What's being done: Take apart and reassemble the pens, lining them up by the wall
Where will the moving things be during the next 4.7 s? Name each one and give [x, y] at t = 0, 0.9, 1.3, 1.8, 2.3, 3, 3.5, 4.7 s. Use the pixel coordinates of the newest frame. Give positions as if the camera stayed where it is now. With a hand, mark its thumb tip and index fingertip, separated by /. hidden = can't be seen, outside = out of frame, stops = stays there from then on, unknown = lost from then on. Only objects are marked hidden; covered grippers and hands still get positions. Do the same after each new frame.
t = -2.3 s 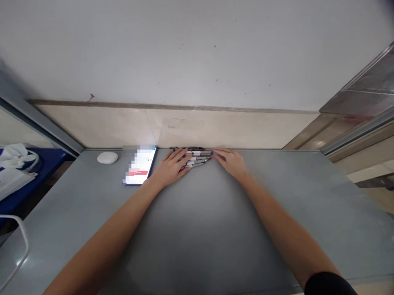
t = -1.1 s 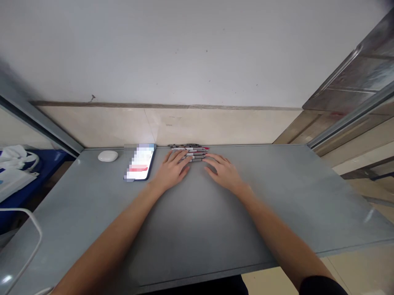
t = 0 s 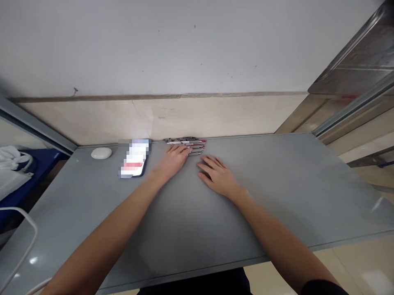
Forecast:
white pen barrel: [176, 157] [180, 157] [187, 156] [190, 174] [192, 173] stops
grey pen grip section: [196, 154] [195, 154] [196, 144] [201, 155] stops
left hand: [187, 155]/[193, 150] [184, 158]/[190, 155] [189, 157]/[190, 153] [196, 164]/[199, 161] [200, 169]/[202, 165] [200, 166]/[201, 170] [199, 167]/[199, 176] [203, 164]/[203, 170]
right hand: [201, 173]/[197, 165] [201, 173]/[197, 166] [200, 164]/[194, 159] [207, 150]/[205, 148] [208, 151]/[209, 150] [203, 149]/[206, 146] [202, 149]/[205, 148] [206, 148]/[207, 147]

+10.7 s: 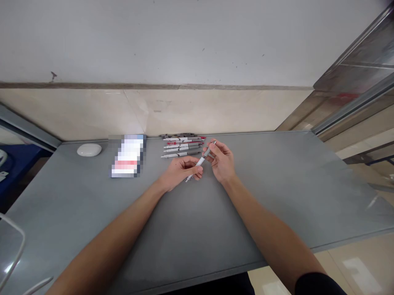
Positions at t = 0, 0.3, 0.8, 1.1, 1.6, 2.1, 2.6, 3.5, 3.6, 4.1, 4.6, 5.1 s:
grey pen grip section: [208, 151] [210, 150] [207, 152] [210, 148] [217, 139] [205, 146] [204, 147] [206, 148] [209, 151] stops
black ink refill: hidden hidden hidden [203, 159] [204, 155] [196, 150] [196, 150] [196, 151] [196, 151] [200, 155] [205, 157] [206, 157]
left hand: [203, 168]/[203, 166] [203, 167]/[203, 174] [202, 167]/[201, 173] [201, 165]/[204, 167] [199, 165]/[201, 161] [195, 162]/[197, 156] [195, 162]/[198, 157] [196, 162]/[198, 156] [196, 163]/[199, 156] [199, 167]/[199, 159] [201, 169]/[201, 163] [202, 170]/[202, 165]
right hand: [211, 145]/[211, 143] [211, 145]/[209, 141] [209, 145]/[209, 142] [214, 143]/[214, 138] [226, 132]/[226, 128] [208, 148]/[202, 147] [207, 149]/[201, 148] [209, 148]/[204, 147] [207, 147]/[203, 144] [209, 153]/[208, 149] [209, 154]/[209, 152] [211, 150]/[211, 149]

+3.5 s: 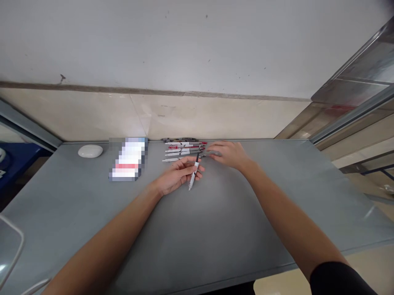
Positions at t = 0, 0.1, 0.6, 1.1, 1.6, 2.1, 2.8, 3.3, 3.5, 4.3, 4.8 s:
black ink refill: [198, 156] [198, 156] [202, 161] [207, 163] [208, 162] [219, 159] [215, 177] [213, 176] stops
left hand: [197, 167]/[200, 161] [197, 168]/[201, 161] [200, 173]/[201, 164] [203, 174]/[202, 168] [204, 176]/[203, 170] [198, 165]/[200, 161] [186, 167]/[189, 159] [186, 167]/[188, 161] [187, 168]/[189, 162] [192, 171]/[192, 165] [191, 171]/[192, 164]
right hand: [211, 154]/[206, 152] [209, 153]/[204, 150] [211, 158]/[210, 155] [211, 160]/[211, 157] [213, 156]/[213, 155] [225, 146]/[224, 147] [215, 165]/[214, 166] stops

